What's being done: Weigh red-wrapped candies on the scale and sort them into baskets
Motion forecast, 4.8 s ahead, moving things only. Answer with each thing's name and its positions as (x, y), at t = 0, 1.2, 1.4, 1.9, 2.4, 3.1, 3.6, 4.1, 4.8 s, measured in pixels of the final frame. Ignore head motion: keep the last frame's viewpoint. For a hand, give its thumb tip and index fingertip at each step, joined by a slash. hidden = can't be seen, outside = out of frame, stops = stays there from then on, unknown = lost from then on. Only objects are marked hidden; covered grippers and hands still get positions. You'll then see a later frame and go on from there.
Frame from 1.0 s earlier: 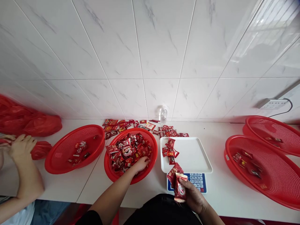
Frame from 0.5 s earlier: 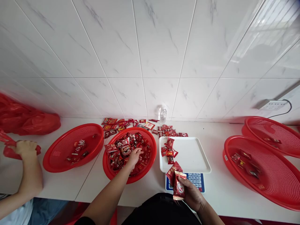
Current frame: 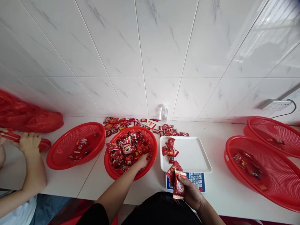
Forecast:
bunch of large red candy packets: (177, 180) (176, 180) (177, 179) (177, 178) (182, 177) (196, 179) (194, 179) (196, 179) (192, 179)
handful of small red candies: (170, 150) (170, 150) (170, 150) (170, 150) (170, 150) (170, 150) (173, 150) (173, 149) (165, 144)
left hand: (150, 160)/(151, 155) (172, 176)/(168, 175) (172, 177)/(169, 174) (175, 175)/(171, 173) (174, 169)/(177, 166) (171, 140)/(171, 138) (179, 158)/(178, 144) (181, 159)/(179, 148) (168, 138)/(167, 139)
right hand: (179, 177)/(176, 176) (179, 176)/(173, 174) (179, 176)/(173, 174) (180, 175)/(175, 175) (184, 173)/(178, 171) (198, 176)/(188, 175) (196, 175)/(187, 173) (198, 176)/(188, 174) (193, 176)/(185, 175)

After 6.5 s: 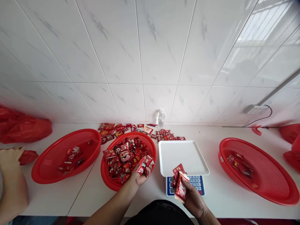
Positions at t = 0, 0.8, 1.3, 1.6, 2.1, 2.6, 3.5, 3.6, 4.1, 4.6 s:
bunch of large red candy packets: (180, 183) (166, 192) (168, 193) (179, 187) (187, 183) (185, 180) (190, 182) (190, 181) (190, 181) (201, 184)
handful of small red candies: (145, 166) (141, 166) (139, 165) (146, 164) (150, 164) (151, 162) (157, 160) (157, 161) (156, 162) (166, 156)
right hand: (182, 178)/(176, 177) (167, 188)/(162, 186) (170, 188)/(165, 187) (181, 183)/(175, 182) (189, 178)/(183, 179) (186, 175)/(182, 179) (193, 176)/(183, 177) (193, 176)/(183, 177) (193, 176)/(182, 176) (203, 179)/(192, 180)

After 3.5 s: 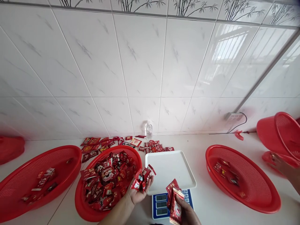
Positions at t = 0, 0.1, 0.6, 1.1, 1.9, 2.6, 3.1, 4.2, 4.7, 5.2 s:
bunch of large red candy packets: (175, 201) (175, 201) (175, 201) (186, 203) (241, 219) (195, 202) (162, 169) stops
handful of small red candies: (143, 178) (143, 179) (143, 180) (153, 172) (212, 163) (222, 168) stops
left hand: (144, 175)/(145, 171) (143, 175)/(145, 172) (143, 175)/(144, 169) (155, 165)/(157, 163) (217, 152)/(222, 157) (178, 190)/(176, 192) (135, 187)/(136, 188) (139, 183)/(140, 181) (132, 181)/(133, 175) (134, 178)/(134, 177)
right hand: (176, 195)/(167, 196) (176, 195)/(167, 196) (175, 195)/(165, 195) (186, 197)/(176, 199) (245, 222)/(238, 219) (195, 196)/(187, 196) (168, 181)/(169, 172) (164, 198)/(162, 193) (165, 197)/(163, 192) (166, 200)/(164, 195)

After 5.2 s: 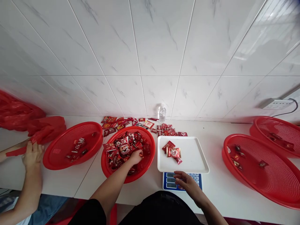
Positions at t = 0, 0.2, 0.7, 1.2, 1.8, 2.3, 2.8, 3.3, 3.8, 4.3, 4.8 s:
handful of red and gold candies: (141, 154) (142, 148) (171, 156) (168, 158) (169, 155) stops
small red candy: hidden hidden hidden hidden hidden hidden hidden hidden hidden (145, 149) (172, 175)
left hand: (146, 154)/(146, 153) (147, 149)/(146, 147) (172, 155)/(171, 149) (167, 159)/(167, 151) (163, 154)/(165, 145) (140, 161)/(140, 153) (148, 153)/(147, 144) (147, 149)/(146, 141) (146, 156)/(148, 156) (144, 145)/(148, 150) (179, 184)/(179, 168)
right hand: (177, 178)/(175, 173) (178, 178)/(175, 173) (181, 166)/(179, 159) (180, 153)/(179, 149) (182, 163)/(180, 157) (182, 168)/(180, 160) (183, 174)/(180, 167) (181, 175)/(178, 170) (181, 175)/(177, 171) (180, 176)/(177, 173) (172, 172)/(174, 179)

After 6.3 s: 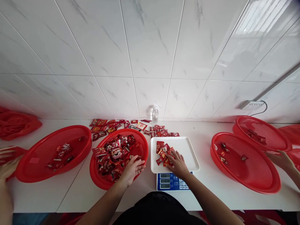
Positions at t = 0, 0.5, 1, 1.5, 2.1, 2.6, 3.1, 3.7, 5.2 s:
bunch of large red candy packets: (171, 153) (174, 153) (155, 165) (150, 171) (141, 171) (148, 168) (144, 170) (150, 167) hidden
left hand: (142, 160)/(139, 156) (151, 165)/(150, 163) (153, 156)/(156, 155) (152, 162)/(154, 162) (146, 166)/(147, 161) (152, 168)/(153, 159) (148, 167)/(149, 160) (153, 160)/(155, 159) (156, 158)/(156, 155)
right hand: (168, 165)/(167, 154) (175, 156)/(173, 153) (163, 169)/(160, 161) (170, 165)/(168, 160) (161, 166)/(155, 162) (154, 168)/(150, 167) (165, 159)/(162, 153) (162, 161)/(161, 156) (146, 172)/(144, 162)

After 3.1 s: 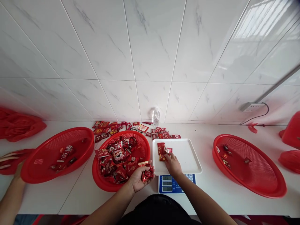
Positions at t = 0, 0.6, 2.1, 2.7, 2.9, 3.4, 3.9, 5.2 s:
bunch of large red candy packets: (146, 171) (152, 168) hidden (145, 166) (144, 166) (152, 166) (157, 172) (175, 169)
handful of red and gold candies: (163, 156) (162, 159) hidden (141, 173) (140, 172) (149, 172) (155, 177) (174, 171)
left hand: (150, 169)/(151, 162) (155, 162)/(157, 161) (158, 160)/(158, 157) (141, 160)/(145, 161) (140, 160)/(144, 161) (151, 158)/(155, 159) (156, 160)/(162, 163) (174, 159)/(174, 160)
right hand: (167, 161)/(164, 155) (164, 163)/(163, 158) (149, 173)/(147, 163) (159, 152)/(161, 145) (162, 155)/(158, 150) (165, 158)/(164, 155) (160, 166)/(157, 159) (171, 170)/(169, 160)

